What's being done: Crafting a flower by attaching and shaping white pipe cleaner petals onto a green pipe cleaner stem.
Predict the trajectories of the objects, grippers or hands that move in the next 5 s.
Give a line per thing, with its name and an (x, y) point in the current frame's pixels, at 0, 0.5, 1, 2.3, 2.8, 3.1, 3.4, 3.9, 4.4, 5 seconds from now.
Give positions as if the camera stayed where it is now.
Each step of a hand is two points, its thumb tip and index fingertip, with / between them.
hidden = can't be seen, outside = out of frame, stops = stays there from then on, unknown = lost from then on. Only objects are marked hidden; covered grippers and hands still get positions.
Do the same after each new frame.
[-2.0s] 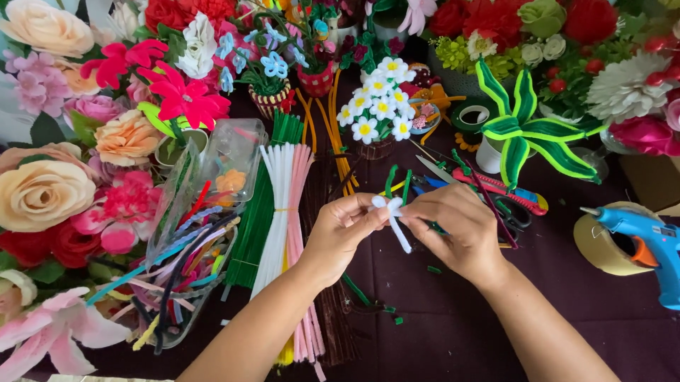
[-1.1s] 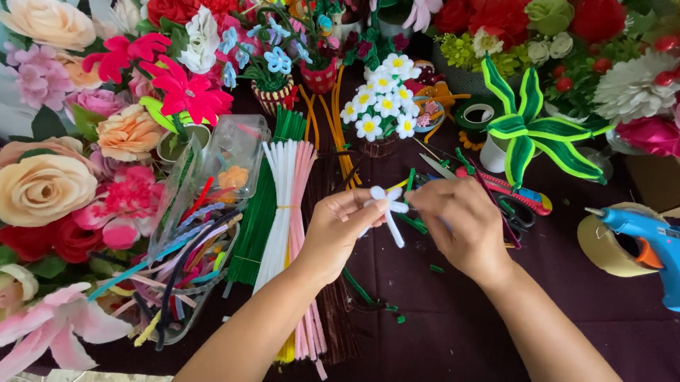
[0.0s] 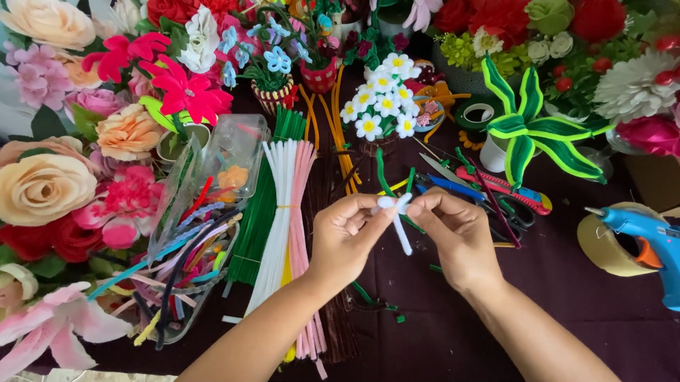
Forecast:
left hand: (396, 208)/(396, 206) (398, 220)/(400, 216) (388, 207)/(389, 201) (401, 220)/(404, 213) (402, 225)/(405, 212) (399, 222)/(401, 216) (395, 213)/(397, 210) (398, 219)/(396, 213) stops
right hand: (408, 208)/(405, 216) (409, 210)/(409, 218) (402, 224)/(396, 214) (404, 223)/(407, 216) (410, 213)/(412, 214) (407, 210)/(409, 211) (406, 213)/(408, 203) (403, 216)/(403, 217) stops

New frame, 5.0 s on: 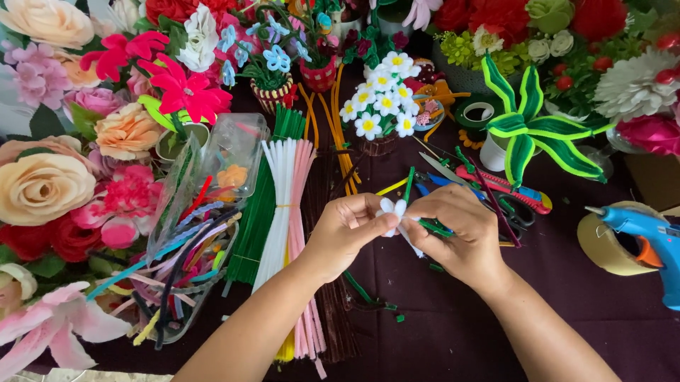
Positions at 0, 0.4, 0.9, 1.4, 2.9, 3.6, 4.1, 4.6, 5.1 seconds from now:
white pipe cleaner flower with green stem: (393, 212) (396, 214) (391, 209) (399, 222) (382, 202) (389, 210) stops
left hand: (396, 220)/(396, 217) (399, 216)/(399, 212) (392, 213)/(391, 215) (399, 224)/(400, 227) (389, 206)/(391, 202) (392, 213)/(394, 216) (393, 208)/(400, 209) (393, 208)/(404, 206) (398, 217)/(402, 209)
right hand: (405, 216)/(404, 221) (406, 217)/(409, 221) (414, 209)/(405, 207) (413, 223)/(418, 235) (420, 207)/(407, 192) (419, 218)/(398, 216) (414, 222)/(406, 226) (403, 218)/(409, 222) (404, 216)/(409, 220)

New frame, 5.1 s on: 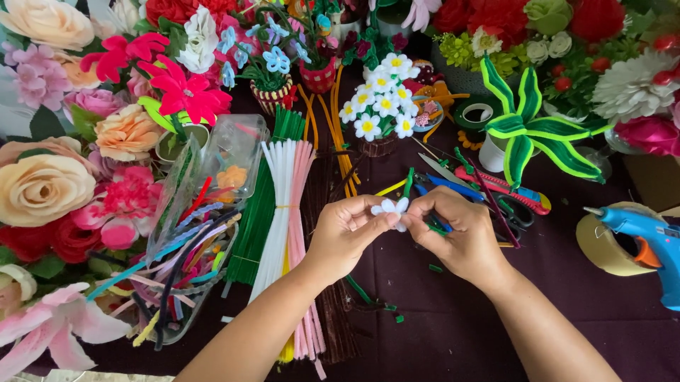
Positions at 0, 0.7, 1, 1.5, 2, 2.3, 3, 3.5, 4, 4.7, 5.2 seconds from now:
left hand: (397, 218)/(400, 210) (401, 222)/(400, 213) (401, 218)/(399, 209) (387, 205)/(385, 205) (393, 208)/(389, 211) (400, 213)/(400, 209) (397, 212)/(401, 210) (394, 220)/(399, 218) (402, 219)/(401, 218) (390, 206)/(393, 200) (395, 211)/(399, 203)
right hand: (403, 216)/(408, 220) (401, 214)/(405, 214) (405, 211)/(409, 217) (394, 212)/(397, 213) (405, 204)/(407, 193) (405, 211)/(402, 208) (405, 211)/(400, 212) (418, 219)/(408, 221) (408, 220)/(414, 218) (395, 214)/(400, 209) (403, 207)/(397, 220)

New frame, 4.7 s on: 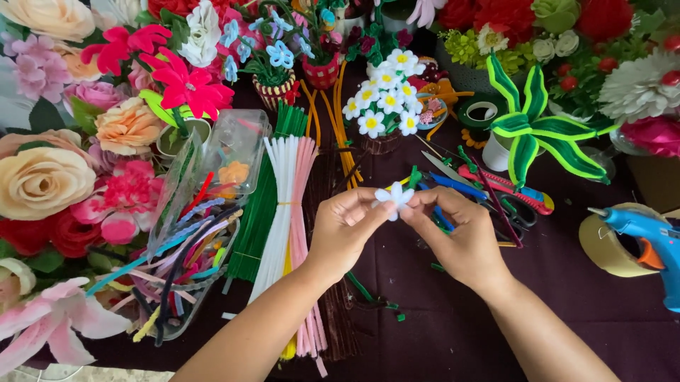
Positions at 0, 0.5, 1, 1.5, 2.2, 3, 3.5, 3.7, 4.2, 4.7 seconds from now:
white pipe cleaner flower with green stem: (394, 198) (391, 205) (391, 197) (386, 193) (392, 195) (398, 217) (401, 207) stops
left hand: (394, 204)/(398, 198) (399, 209)/(403, 200) (389, 202)/(391, 198) (389, 201)/(390, 196) (391, 200)/(391, 202) (403, 221)/(404, 212) (404, 215)/(405, 206) (403, 212)/(403, 204) (398, 213)/(399, 205) (395, 216)/(396, 211)
right hand: (399, 212)/(404, 207) (407, 205)/(401, 218) (398, 208)/(400, 209) (383, 217)/(390, 212) (389, 214)/(390, 221) (405, 208)/(407, 209) (416, 197)/(412, 204) (412, 198)/(411, 202) (412, 205)/(410, 208) (413, 205)/(411, 195)

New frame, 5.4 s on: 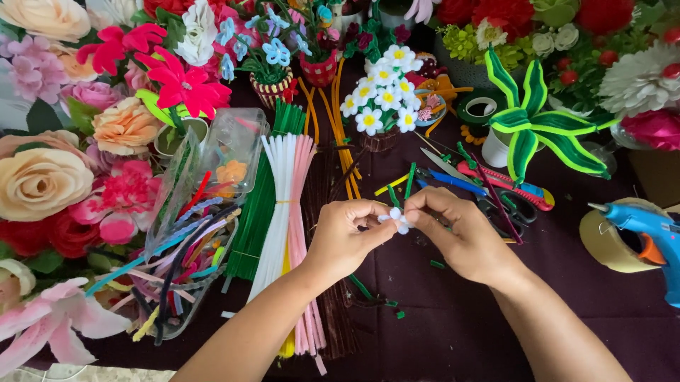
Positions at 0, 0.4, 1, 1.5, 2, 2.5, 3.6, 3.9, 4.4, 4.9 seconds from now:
white pipe cleaner flower with green stem: (396, 219) (391, 203) (398, 214) (395, 210) (396, 212) (398, 210) (396, 209) stops
left hand: (400, 224)/(399, 217) (397, 211)/(401, 204) (395, 220)/(400, 208) (395, 216)/(400, 206) (394, 218)/(400, 206) (397, 216)/(400, 204) (393, 216)/(398, 200) (392, 215)/(398, 201) (396, 218)/(395, 198) (386, 214)/(393, 201)
right hand: (409, 213)/(400, 221) (411, 198)/(401, 201) (406, 205)/(401, 216) (409, 197)/(405, 193) (406, 200)/(399, 213) (406, 200)/(404, 199) (409, 200)/(406, 203) (409, 201)/(402, 209) (405, 200)/(403, 198) (412, 201)/(403, 202)

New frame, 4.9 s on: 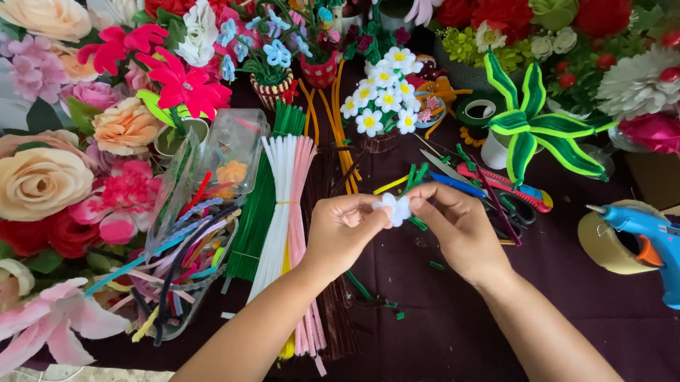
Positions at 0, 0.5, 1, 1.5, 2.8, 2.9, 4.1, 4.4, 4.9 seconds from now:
white pipe cleaner flower with green stem: (393, 209) (396, 196) (385, 199) (383, 190) (415, 232) (416, 233) (409, 229) (409, 220) (395, 211)
left hand: (387, 215)/(394, 202) (396, 218)/(392, 199) (392, 207)/(393, 208) (387, 198)/(397, 196) (401, 226)/(402, 231) (400, 226)/(400, 233) (397, 229)/(391, 244) (403, 214)/(407, 218) (392, 216)/(395, 201)
right hand: (413, 202)/(403, 203) (404, 209)/(398, 209) (389, 217)/(390, 222) (388, 216)/(378, 213) (395, 248)/(389, 219) (398, 241)/(392, 222) (422, 258)/(408, 195) (421, 216)/(410, 210) (409, 206)/(406, 204)

